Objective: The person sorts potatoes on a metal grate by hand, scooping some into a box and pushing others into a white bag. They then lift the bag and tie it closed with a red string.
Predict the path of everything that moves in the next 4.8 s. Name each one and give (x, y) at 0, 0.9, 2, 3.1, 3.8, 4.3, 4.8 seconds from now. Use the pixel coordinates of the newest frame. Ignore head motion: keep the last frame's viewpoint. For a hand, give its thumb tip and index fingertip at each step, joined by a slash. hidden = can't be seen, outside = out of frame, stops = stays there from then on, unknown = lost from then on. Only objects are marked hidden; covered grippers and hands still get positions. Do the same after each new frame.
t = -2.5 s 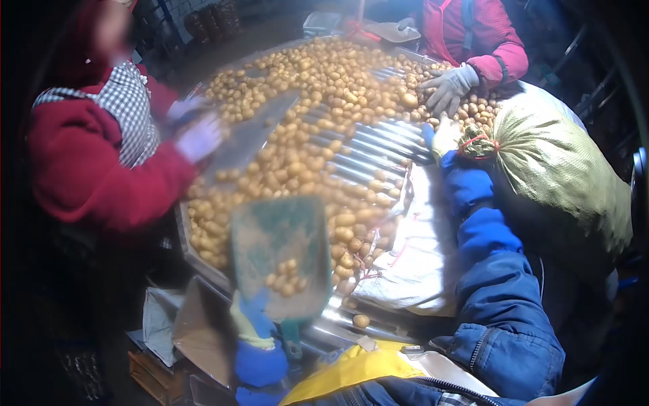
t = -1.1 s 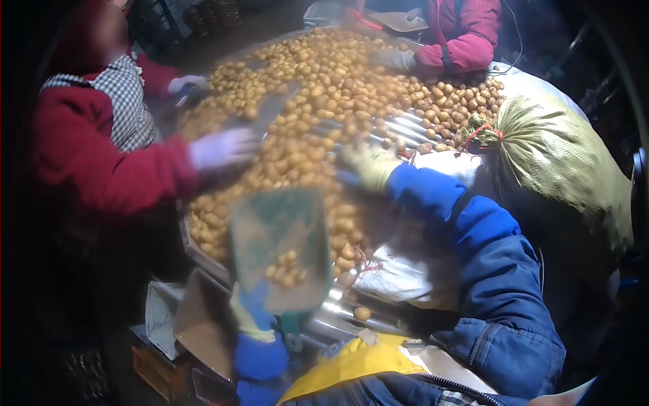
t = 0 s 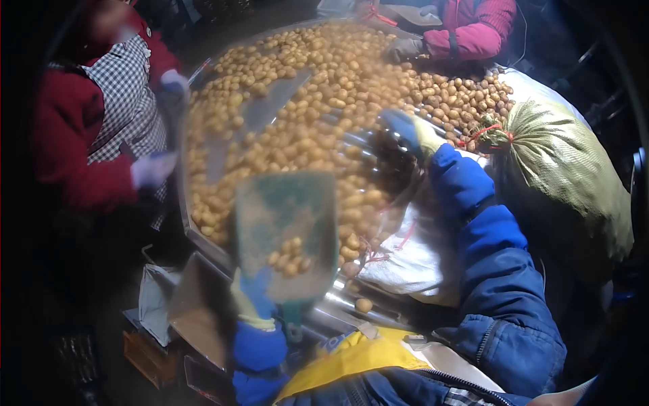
white woven bag: (418, 244) (418, 244) (418, 244) (418, 244) (453, 238) (441, 229) (443, 243)
pile of small potatoes: (309, 117) (319, 114) (306, 103) (312, 124) stops
left hand: (251, 267)/(256, 253) (255, 260)/(257, 249) (262, 254)/(259, 242) (251, 257)/(260, 245) (236, 256)/(260, 243) (252, 256)/(258, 244) (260, 259)/(257, 245)
right hand: (390, 124)/(388, 114) (386, 210)/(374, 163) (359, 125)/(361, 115) (406, 273)/(405, 263) (464, 294)/(466, 269) (455, 266)/(461, 249) (462, 284)/(456, 283)

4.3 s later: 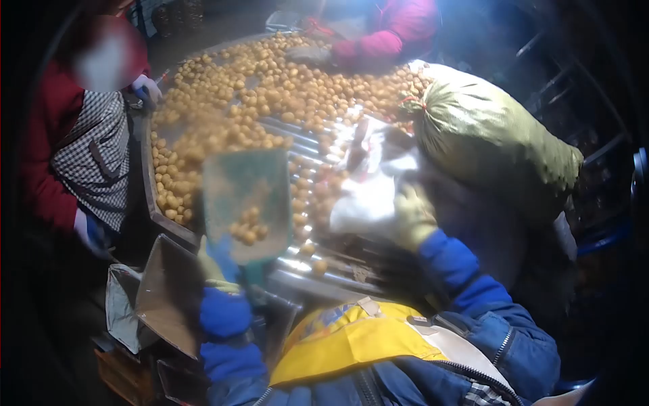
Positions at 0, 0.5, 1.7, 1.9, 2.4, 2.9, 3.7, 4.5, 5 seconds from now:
green plastic scoop: (247, 206) (248, 206) (251, 207) (253, 208) (253, 210) (253, 207) (247, 207) (212, 211) (200, 244)
white woven bag: (377, 188) (376, 186) (394, 207) (393, 210) (395, 211) (388, 210) (385, 185) (374, 169) (374, 169)
pile of small potatoes: (269, 101) (269, 101) (269, 101) (269, 101) (269, 101) (269, 101) (269, 101) (263, 123) (250, 123)
left hand: (216, 235)/(220, 225) (223, 233)/(219, 223) (206, 231)/(223, 224) (207, 233)/(226, 228) (213, 236)/(224, 231) (207, 235)/(222, 226) (222, 234)/(219, 225) (205, 250)/(199, 237) (198, 284)/(190, 268)
right hand: (396, 216)/(398, 200) (401, 218)/(396, 219) (392, 212)/(394, 195) (392, 210)/(389, 194) (391, 204)/(386, 182) (370, 168)/(362, 150) (349, 210)/(340, 181) (318, 137)/(306, 117) (314, 133)/(296, 121)

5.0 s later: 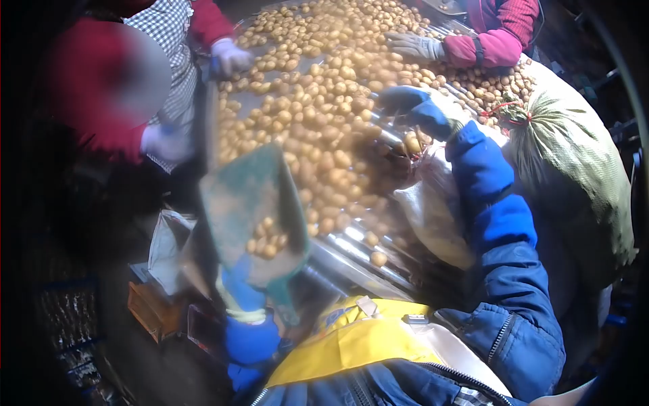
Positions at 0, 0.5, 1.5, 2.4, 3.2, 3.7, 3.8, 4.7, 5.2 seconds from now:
green plastic scoop: (256, 215) (262, 218) (275, 199) (284, 206) (284, 216) (285, 215) (287, 214) (280, 212) (250, 214)
pile of small potatoes: (330, 96) (326, 95) (333, 93) (337, 99) (338, 103) (336, 103) (337, 101) (340, 106) (325, 103)
left hand: (245, 257)/(241, 237) (253, 261)/(249, 244) (258, 235)/(271, 216) (253, 242)/(277, 224) (258, 249)/(283, 238) (267, 248)/(280, 236) (269, 249)/(281, 235) (267, 254)/(262, 236) (244, 256)/(238, 238)
right hand: (405, 118)/(386, 99) (350, 156)/(325, 143) (363, 185)/(357, 169) (357, 171)/(354, 166) (368, 175)/(360, 170) (354, 179)/(349, 179) (355, 177)/(350, 178) (383, 153)/(379, 144) (324, 172)/(308, 154)

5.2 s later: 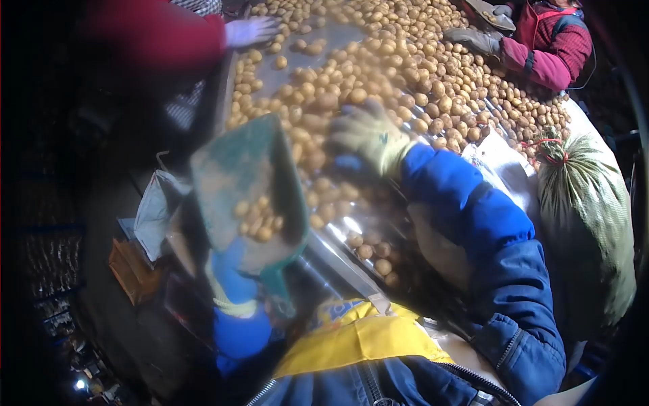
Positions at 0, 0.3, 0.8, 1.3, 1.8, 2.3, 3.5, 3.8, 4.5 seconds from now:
green plastic scoop: (251, 195) (263, 188) (276, 183) (281, 187) (290, 189) (290, 186) (286, 187) (288, 188) (292, 184)
pile of small potatoes: (365, 86) (355, 80) (373, 80) (382, 72) (382, 62) (386, 65) (377, 65) (383, 63) (376, 70)
left hand: (238, 243)/(234, 219) (245, 235)/(247, 218) (256, 227)/(255, 211) (264, 229)/(266, 208) (268, 231)/(273, 202) (261, 230)/(273, 205) (271, 230)/(274, 207) (272, 226)/(274, 203) (272, 227)/(270, 210)
right hand: (344, 162)/(331, 138) (371, 94)/(364, 75) (383, 145)/(377, 133) (383, 159)/(380, 153) (374, 136)/(367, 120) (350, 133)/(345, 120) (353, 130)/(349, 120) (363, 131)/(370, 124) (375, 138)/(376, 130)

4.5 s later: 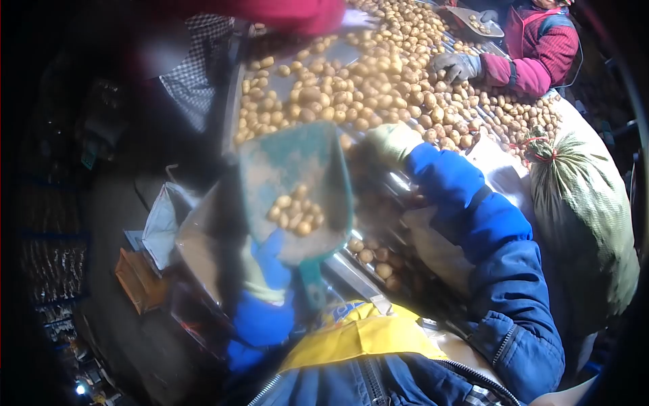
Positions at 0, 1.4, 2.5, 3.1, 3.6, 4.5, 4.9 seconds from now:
green plastic scoop: (296, 193) (322, 173) (313, 169) (268, 190) (257, 199) (246, 212) (244, 213)
pile of small potatoes: (370, 86) (371, 75) (386, 89) (368, 124) (366, 120) (346, 115) (343, 104)
left hand: (279, 232)/(276, 217) (295, 208)/(293, 195) (289, 212)/(286, 194) (257, 239)/(248, 215) (247, 247)/(245, 230) (234, 257)/(235, 244) (235, 263)/(232, 248)
right hand: (372, 149)/(373, 142) (391, 105)/(393, 101) (382, 264)/(364, 253) (382, 227)/(369, 212) (402, 289)/(393, 285) (342, 235)/(325, 231) (311, 184)/(299, 170)

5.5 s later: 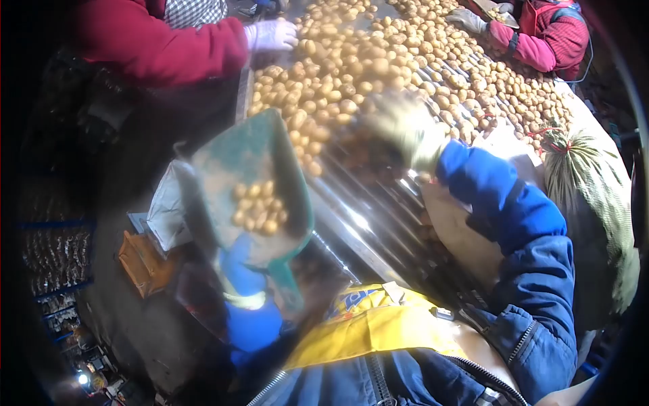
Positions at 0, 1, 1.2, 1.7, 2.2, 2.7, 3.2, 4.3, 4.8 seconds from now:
green plastic scoop: (253, 189) (250, 189) (245, 189) (247, 194) (327, 157) (333, 162) (339, 157) (338, 154) (335, 151)
pile of small potatoes: (370, 76) (358, 79) (360, 73) (353, 62) (384, 52) (405, 46) (375, 57) (387, 53) (400, 37)
left hand: (243, 238)/(242, 222) (239, 236)/(235, 220) (237, 235)/(233, 218) (242, 244)/(240, 230) (292, 194)/(292, 188) (291, 180)/(296, 174) (304, 182)/(301, 175) (307, 177)/(304, 170) (307, 181)/(306, 170)
right hand: (375, 144)/(369, 126) (318, 168)/(299, 161) (324, 129)/(311, 119) (359, 82)/(358, 64) (472, 92)/(485, 86) (393, 91)/(405, 75) (482, 86)/(495, 85) (432, 87)/(446, 75) (380, 59)/(387, 44)

